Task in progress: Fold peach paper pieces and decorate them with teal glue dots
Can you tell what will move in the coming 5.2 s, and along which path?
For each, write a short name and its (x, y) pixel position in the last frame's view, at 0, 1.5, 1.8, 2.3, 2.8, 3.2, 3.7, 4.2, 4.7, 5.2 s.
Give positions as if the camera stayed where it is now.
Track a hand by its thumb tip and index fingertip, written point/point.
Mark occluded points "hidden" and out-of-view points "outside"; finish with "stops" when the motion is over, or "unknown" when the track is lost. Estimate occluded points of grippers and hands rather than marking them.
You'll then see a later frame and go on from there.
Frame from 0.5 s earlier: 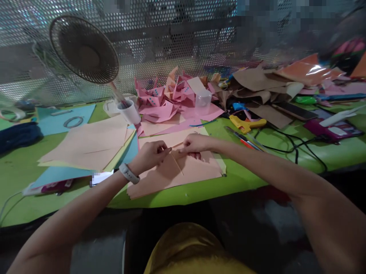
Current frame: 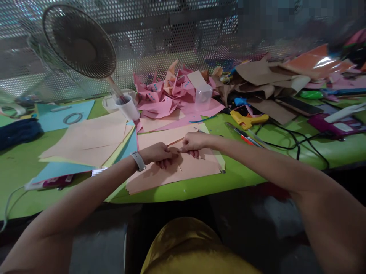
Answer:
folded peach paper piece: (177, 151) (168, 157) (164, 156) (167, 152) (170, 152) (170, 151) stops
left hand: (181, 156)/(169, 165) (163, 162)/(168, 148) (158, 154)/(164, 145) (163, 167)/(173, 159) (161, 161)/(170, 155) (160, 160)/(171, 155) (162, 161)/(173, 154) (166, 168)/(173, 155) stops
right hand: (178, 153)/(187, 153) (172, 160)/(169, 160) (167, 155)/(171, 159) (169, 153)/(169, 148) (173, 148)/(171, 148) (176, 156)/(173, 155) (183, 155)/(178, 155) (183, 155)/(178, 154) (182, 156)/(176, 155) (181, 156)/(172, 154)

